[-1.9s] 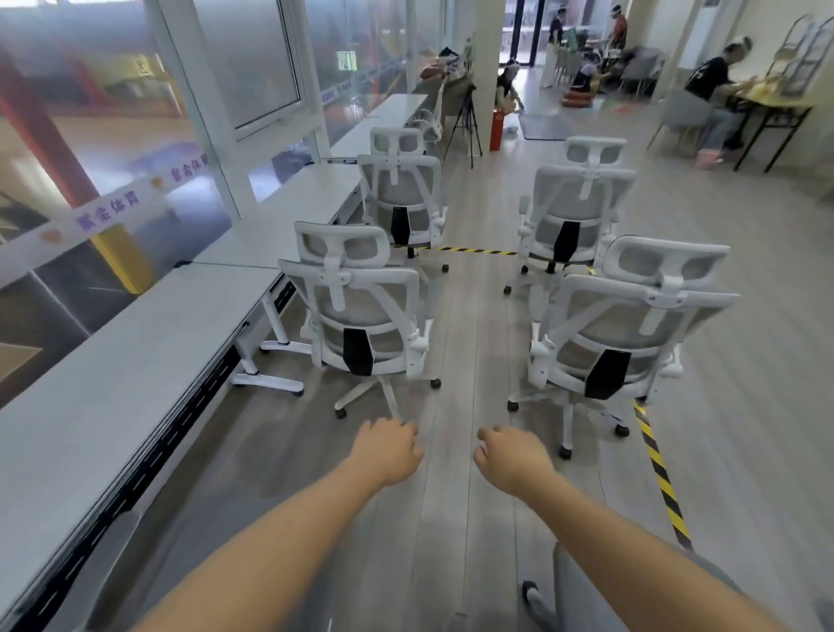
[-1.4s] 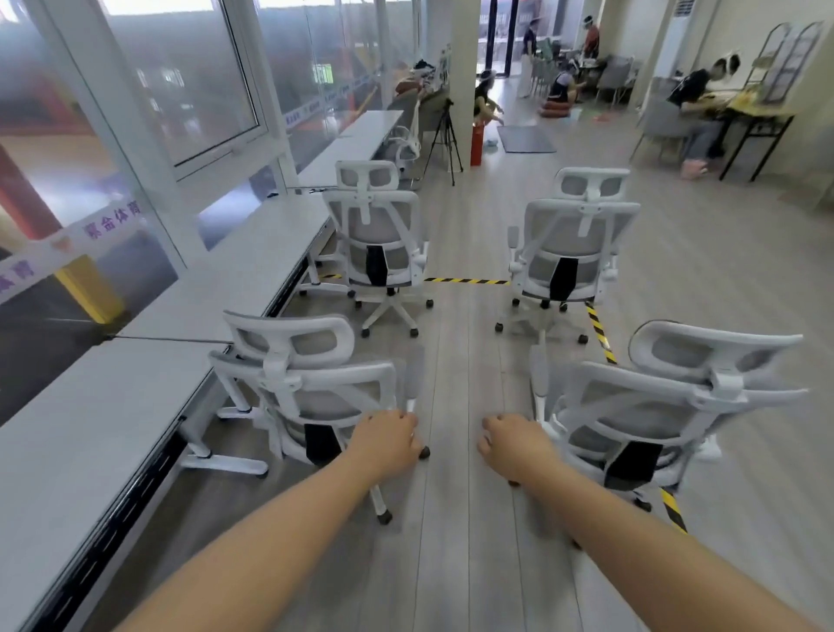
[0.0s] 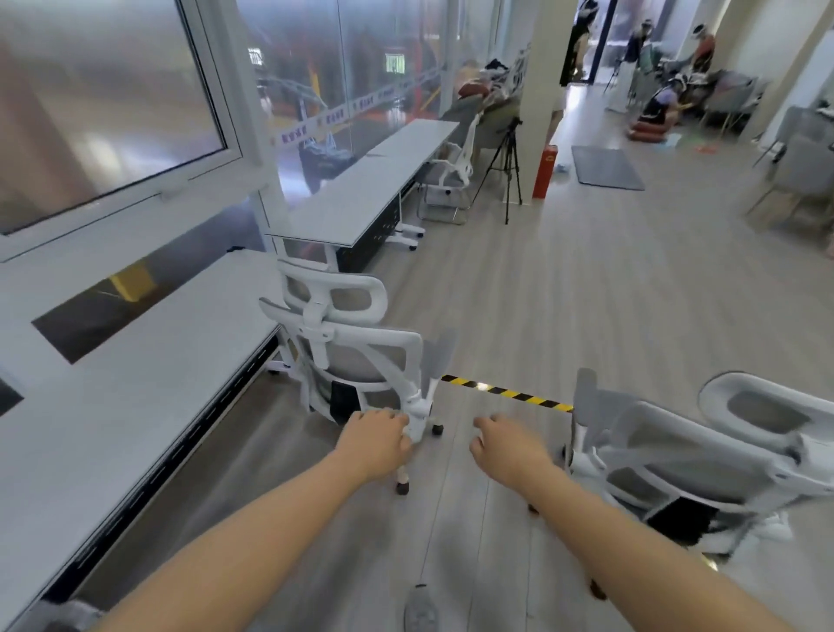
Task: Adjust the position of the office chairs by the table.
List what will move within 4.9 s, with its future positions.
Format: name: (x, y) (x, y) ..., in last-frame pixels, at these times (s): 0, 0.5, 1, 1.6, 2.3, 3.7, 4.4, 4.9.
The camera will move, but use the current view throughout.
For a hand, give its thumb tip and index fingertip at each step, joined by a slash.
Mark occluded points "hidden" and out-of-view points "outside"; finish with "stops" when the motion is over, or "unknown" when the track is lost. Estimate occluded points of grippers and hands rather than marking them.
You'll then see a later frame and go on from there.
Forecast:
white and gray office chair: (358, 371) (366, 376) (372, 378) (366, 370) (387, 361) (388, 376) stops
left hand: (404, 434)/(400, 427) (349, 285)/(344, 287) (328, 268)/(320, 276) (314, 267)/(316, 275) (382, 259)/(382, 274) (409, 263)/(406, 280) (413, 266)/(410, 283) (411, 269)/(408, 288)
right hand: (474, 432)/(477, 424) (396, 288)/(398, 287) (349, 289)/(343, 281) (360, 289)/(342, 279) (414, 250)/(403, 257) (414, 250)/(426, 256) (419, 252)/(430, 257) (419, 254)/(430, 261)

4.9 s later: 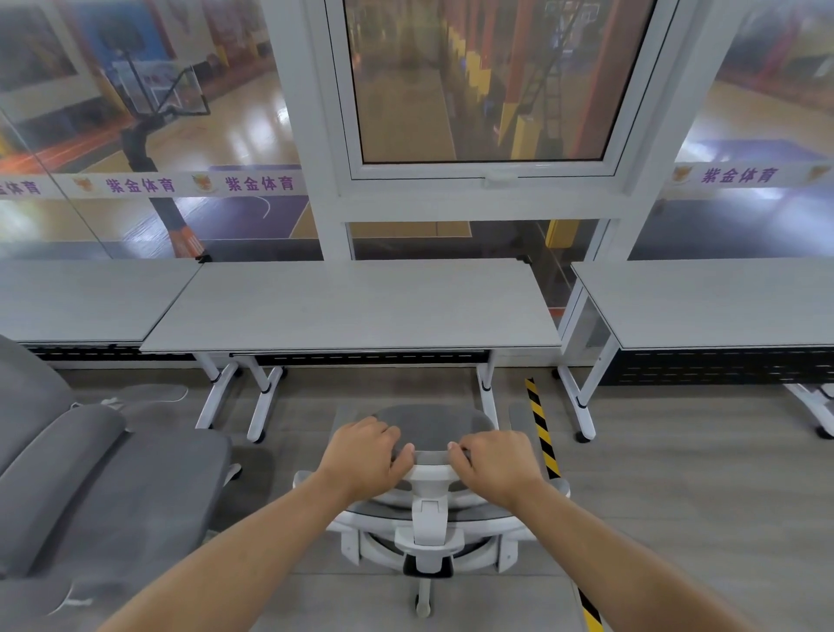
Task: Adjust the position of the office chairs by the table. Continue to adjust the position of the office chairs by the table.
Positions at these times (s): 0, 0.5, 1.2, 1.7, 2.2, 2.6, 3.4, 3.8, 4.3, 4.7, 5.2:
white and gray office chair: (430, 502) (430, 503) (431, 504) (428, 507) (123, 481) stops
white and gray office chair: (98, 493) (98, 493) (98, 493) (98, 493) (98, 493) (98, 493) (98, 493) outside outside outside outside
left hand: (410, 441)/(386, 454) (410, 443)/(387, 455) (409, 442)/(388, 454) (371, 429)/(368, 432) (142, 456)/(153, 458) outside outside outside outside outside outside
right hand: (453, 440)/(480, 467) (453, 442)/(480, 468) (454, 441)/(481, 468) (423, 427)/(442, 448) (210, 442)/(234, 444) outside/(36, 466) outside outside outside outside outside

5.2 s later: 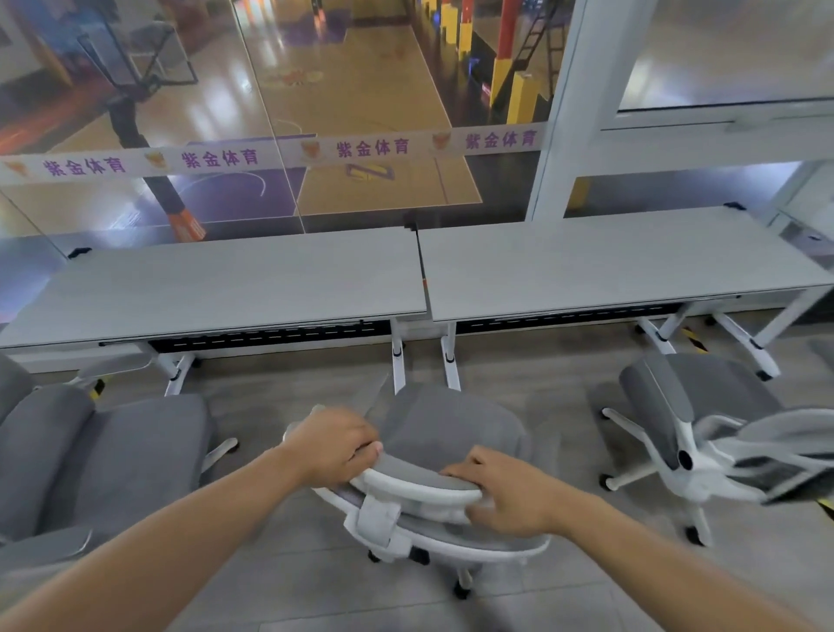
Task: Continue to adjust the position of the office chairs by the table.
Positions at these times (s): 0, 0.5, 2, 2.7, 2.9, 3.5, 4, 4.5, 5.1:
white and gray office chair: (430, 476) (430, 486) (438, 453) (436, 455) (436, 455) (436, 455) (434, 455) (434, 455) (439, 450)
left hand: (374, 440)/(358, 450) (401, 450)/(379, 464) (423, 394)/(401, 414) (422, 402)/(400, 422) (422, 401)/(400, 421) (424, 401)/(402, 423) (418, 399)/(398, 418) (419, 401)/(398, 420) (371, 397)/(373, 398)
right hand: (467, 505)/(439, 472) (450, 458)/(485, 480) (478, 391)/(503, 406) (478, 398)/(502, 414) (477, 396)/(503, 412) (478, 396)/(505, 411) (473, 398)/(499, 415) (474, 397)/(500, 414) (415, 387)/(438, 403)

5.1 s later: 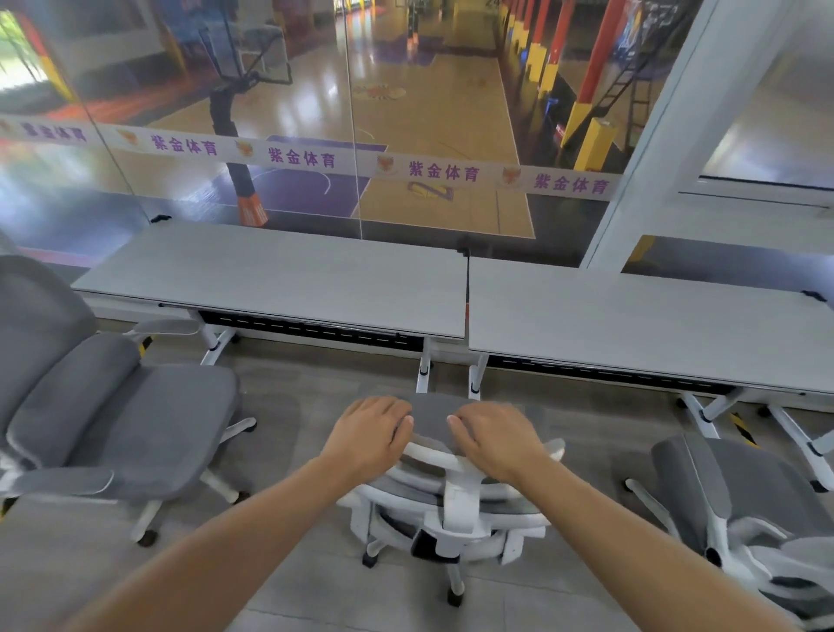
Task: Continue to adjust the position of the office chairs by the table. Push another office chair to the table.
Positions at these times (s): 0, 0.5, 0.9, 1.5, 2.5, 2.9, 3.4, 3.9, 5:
white and gray office chair: (98, 404) (98, 404) (98, 404) (98, 404) (104, 412) (105, 425) (113, 432) stops
left hand: (406, 416)/(406, 417) (92, 439)/(102, 441) outside outside outside outside outside outside outside
right hand: (451, 417)/(470, 439) (156, 419)/(188, 423) outside outside outside outside outside outside outside

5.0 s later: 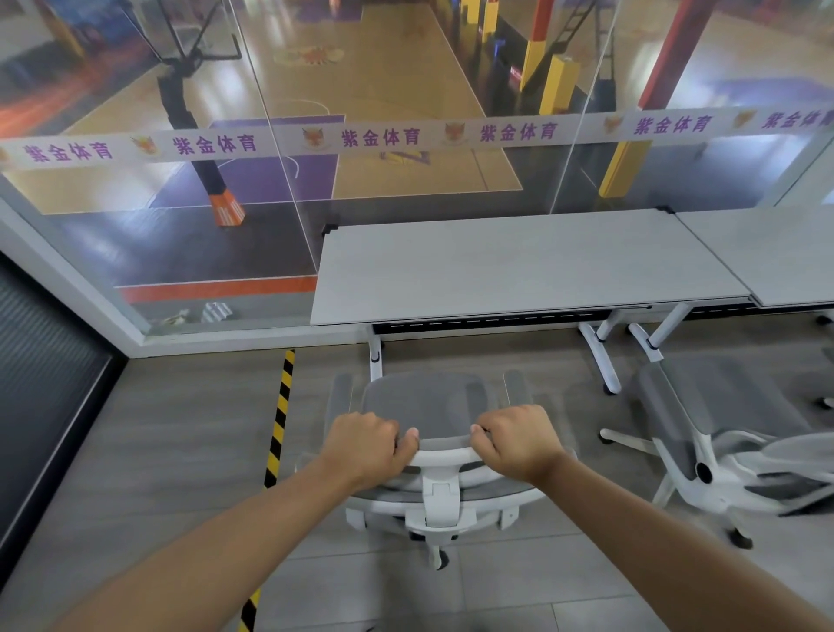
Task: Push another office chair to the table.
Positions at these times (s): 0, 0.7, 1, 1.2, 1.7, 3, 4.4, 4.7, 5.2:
left hand: (412, 427)/(379, 447) (396, 424)/(365, 452) (401, 416)/(369, 442) (398, 411)/(368, 436) (400, 423)/(369, 448) (402, 433)/(370, 459) (404, 438)/(372, 461) (406, 441)/(376, 462) (431, 427)/(414, 432)
right hand: (482, 426)/(509, 442) (468, 422)/(497, 440) (470, 413)/(499, 430) (467, 408)/(495, 425) (470, 421)/(497, 440) (472, 431)/(497, 448) (476, 434)/(502, 449) (477, 434)/(503, 451) (471, 426)/(497, 449)

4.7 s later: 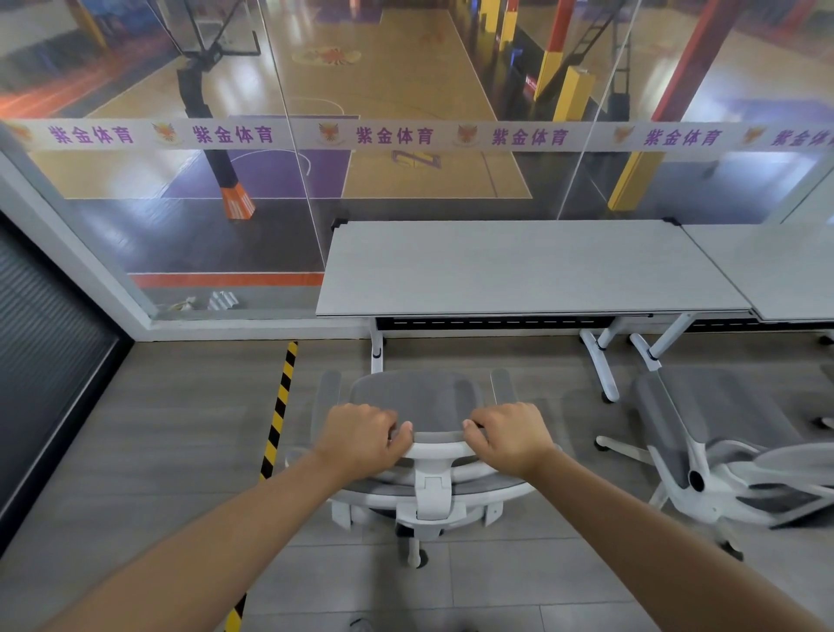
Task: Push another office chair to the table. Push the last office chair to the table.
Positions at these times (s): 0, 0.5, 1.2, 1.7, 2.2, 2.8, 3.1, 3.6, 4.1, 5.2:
white and gray office chair: (427, 466) (428, 465) (397, 589) stops
left hand: (404, 421)/(375, 441) (430, 408)/(412, 414) (562, 602)/(576, 577) unknown
right hand: (473, 419)/(498, 437) (468, 410)/(492, 435) outside unknown

